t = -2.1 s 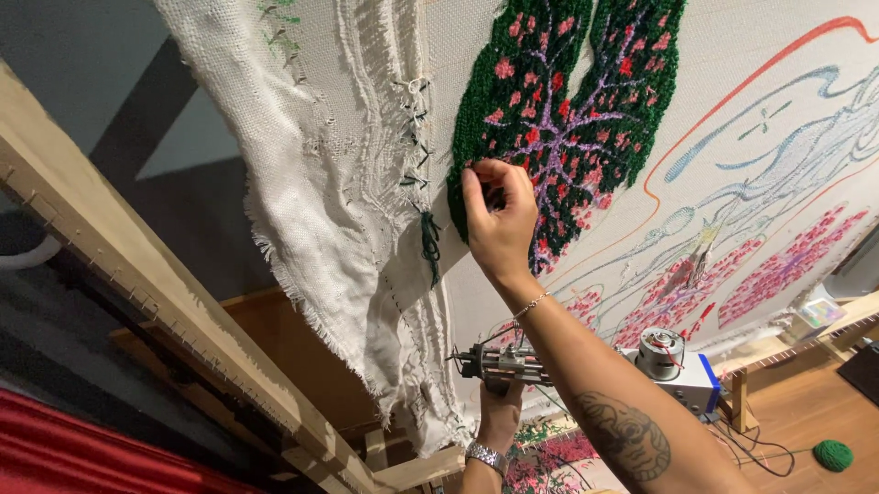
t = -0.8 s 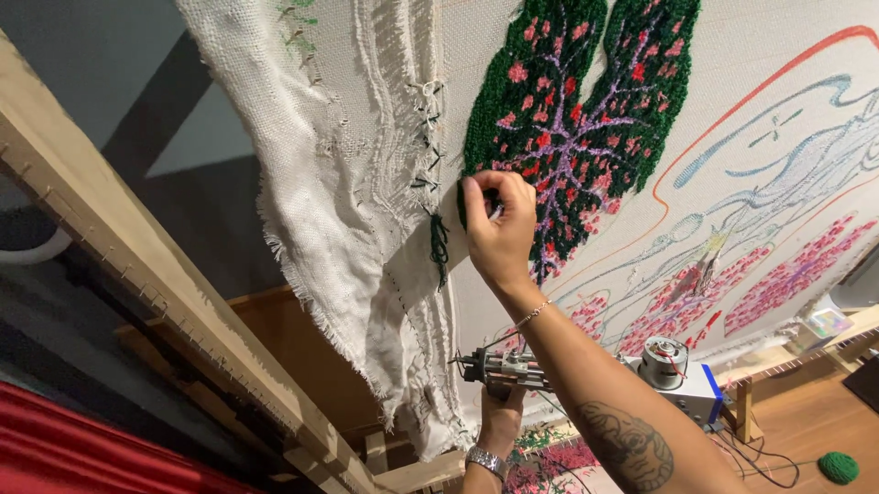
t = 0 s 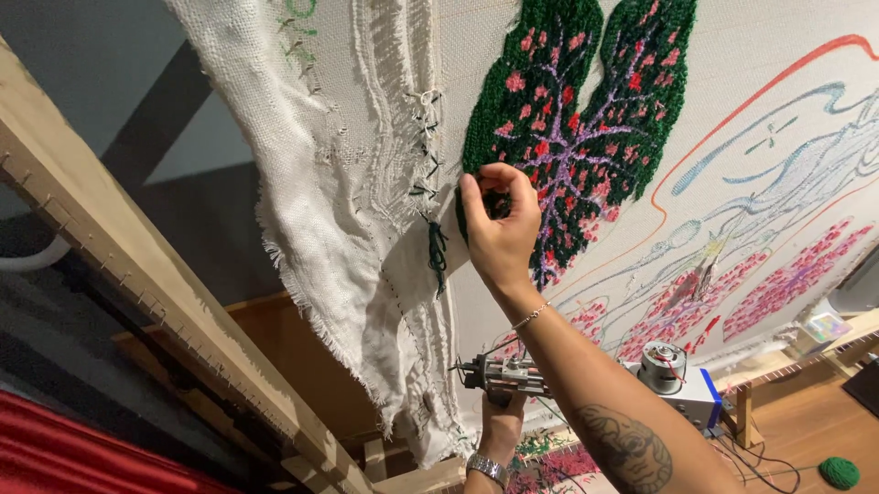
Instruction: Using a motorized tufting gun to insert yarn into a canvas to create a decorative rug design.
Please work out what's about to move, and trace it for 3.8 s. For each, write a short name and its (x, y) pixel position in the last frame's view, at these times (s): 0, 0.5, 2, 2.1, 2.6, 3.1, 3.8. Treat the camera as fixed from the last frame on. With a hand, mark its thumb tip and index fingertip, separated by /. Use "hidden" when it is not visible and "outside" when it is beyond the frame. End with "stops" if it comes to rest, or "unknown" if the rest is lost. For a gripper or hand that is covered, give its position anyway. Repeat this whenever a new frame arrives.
left hand: (526, 386)/(526, 385) (528, 385)/(530, 390) (522, 391)/(518, 401) (520, 390)/(519, 396) (520, 392)/(523, 401) (519, 394)/(521, 394) (520, 389)/(520, 390)
right hand: (472, 177)/(483, 173) (474, 172)/(483, 169) (489, 170)/(490, 173) (497, 176)/(498, 178) (496, 180)/(499, 182) (497, 178)/(500, 181) (517, 177)/(518, 180)

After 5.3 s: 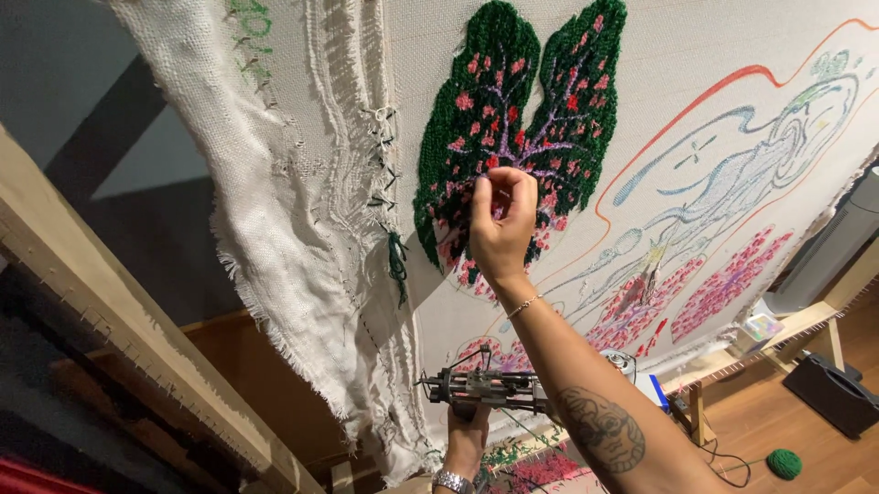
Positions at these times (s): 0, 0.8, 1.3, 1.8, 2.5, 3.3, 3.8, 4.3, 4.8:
silver and blue tufting gun: (566, 394) (565, 395) (562, 392) (561, 391) (561, 385) (557, 382) (557, 385) (633, 388) (626, 396)
dark green yarn strand: (522, 420) (522, 420) (522, 420) (522, 420) (522, 420) (522, 420) (519, 409) (591, 347) outside
left hand: (490, 394)/(491, 380) (488, 396)/(491, 389) (489, 392)/(490, 393) (487, 393)/(489, 384) (484, 389)/(485, 378) (481, 387)/(480, 375) (482, 384)/(484, 387) (538, 367)/(535, 366) (532, 372)/(530, 384)
right hand: (488, 175)/(494, 174) (502, 179)/(503, 182) (457, 221)/(461, 224) (497, 210)/(497, 212) (484, 241)/(487, 242) (455, 294)/(463, 296) (461, 326)/(468, 312) (668, 367)/(652, 351) (689, 465)/(689, 458)

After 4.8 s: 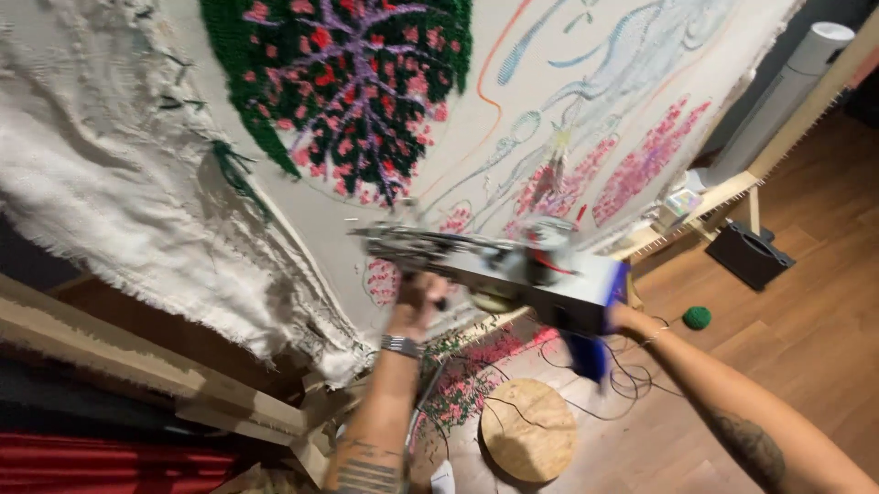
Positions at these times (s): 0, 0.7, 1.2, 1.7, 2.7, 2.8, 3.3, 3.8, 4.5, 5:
silver and blue tufting gun: (501, 272) (325, 245) (370, 267) (366, 257) (441, 221) (450, 222) (453, 208) (405, 178) (390, 181) (345, 193)
dark green yarn strand: (629, 322) (636, 259) (626, 222) (610, 157) (192, 282) stops
left hand: (412, 272)/(413, 284) (278, 275)/(280, 281) (336, 286)/(330, 266) (325, 277)/(322, 280) (371, 254)/(373, 262) (376, 254)/(375, 260) (374, 235)/(377, 237) (307, 200)/(313, 203) (294, 202)/(308, 211) (277, 197)/(291, 198)
right hand: (572, 315)/(574, 309) (721, 261)/(719, 263) unknown

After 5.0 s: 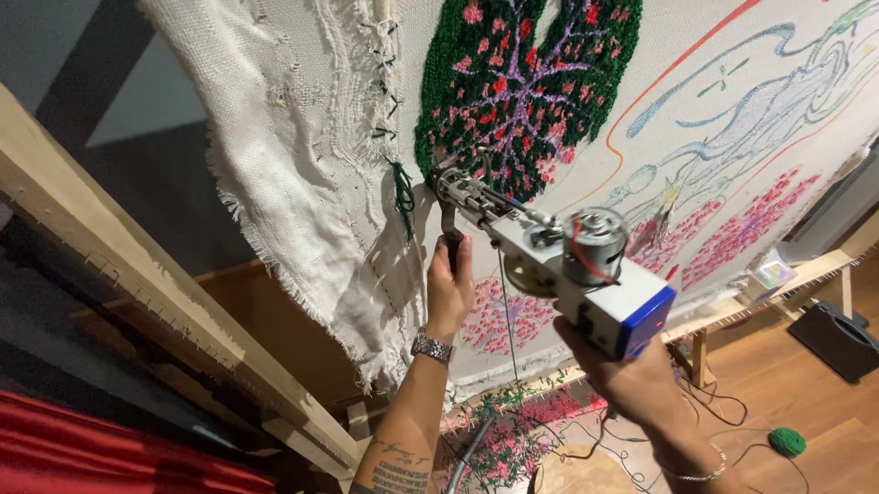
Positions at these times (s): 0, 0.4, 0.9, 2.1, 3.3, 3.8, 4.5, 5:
silver and blue tufting gun: (547, 255) (552, 256) (562, 266) (572, 267) (619, 273) (606, 265) (557, 261) (559, 265)
left hand: (466, 241)/(468, 243) (463, 244)/(463, 240) (470, 242)/(471, 238) (468, 240)/(472, 232) (546, 269)/(541, 271) (533, 276)/(522, 283) (492, 244)/(479, 234) (493, 244)/(479, 230)
right hand: (561, 325)/(572, 300) (558, 338)/(556, 342) (564, 341)/(563, 334) (575, 352)/(578, 350) (645, 366)/(634, 342) (633, 350)/(625, 333) (568, 345)/(577, 354) (566, 349)/(568, 353)

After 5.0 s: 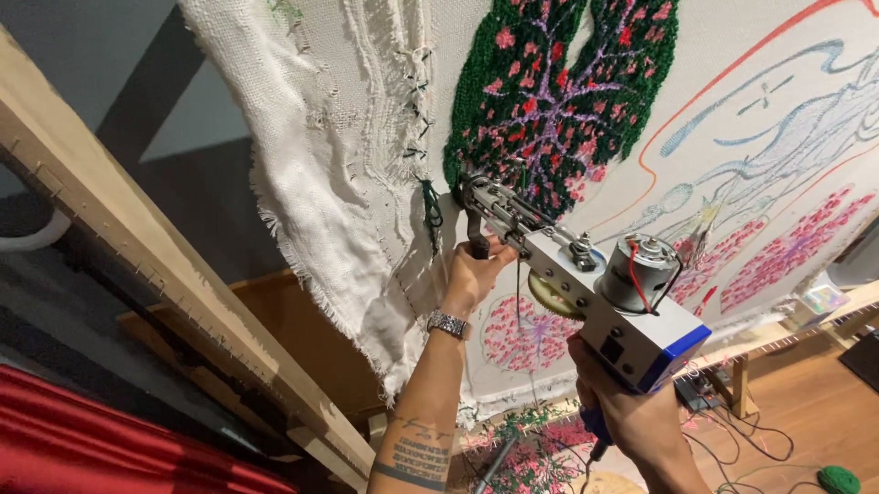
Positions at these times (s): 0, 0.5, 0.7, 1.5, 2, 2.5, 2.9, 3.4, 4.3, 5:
silver and blue tufting gun: (577, 274) (587, 277) (583, 273) (603, 277) (671, 292) (648, 294) (643, 292) (604, 282) (597, 277) (606, 278)
left hand: (513, 252)/(501, 239) (511, 248)/(502, 236) (519, 246)/(515, 230) (524, 248)/(517, 252) (581, 266)/(582, 274) (571, 290)/(559, 296) (569, 291)/(559, 297) (543, 263)/(541, 264) (526, 250)/(521, 248) (527, 249)/(514, 233)
right hand: (578, 355)/(581, 359) (582, 349)/(586, 349) (586, 350)/(593, 366) (605, 361)/(602, 338) (677, 379)/(674, 367) (673, 386)/(664, 365) (663, 382)/(656, 358) (623, 366)/(619, 345) (599, 355)/(612, 374) (611, 360)/(608, 351)

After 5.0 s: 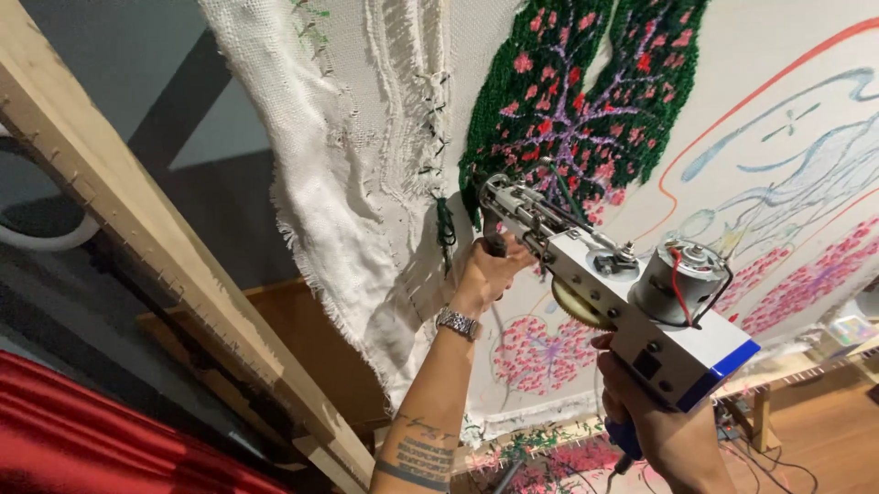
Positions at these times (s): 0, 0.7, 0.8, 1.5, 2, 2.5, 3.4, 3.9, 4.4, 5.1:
silver and blue tufting gun: (607, 285) (686, 301) (679, 298) (658, 288) (611, 274) (612, 279) (637, 283) (614, 276) (683, 300) (657, 294)
left hand: (531, 256)/(519, 240) (599, 273)/(587, 278) (598, 279)/(596, 277) (593, 286)/(584, 282) (556, 261)/(553, 263) (546, 254)/(539, 255) (557, 259)/(543, 254) (550, 249)/(550, 247) (590, 270)/(595, 262) (582, 281)/(575, 285)
right hand: (609, 364)/(606, 355) (696, 386)/(686, 364) (700, 389)/(689, 366) (680, 374)/(678, 356) (630, 357)/(636, 364) (624, 360)/(634, 367) (651, 366)/(648, 349) (626, 355)/(630, 357) (699, 387)/(698, 379) (691, 388)/(689, 371)

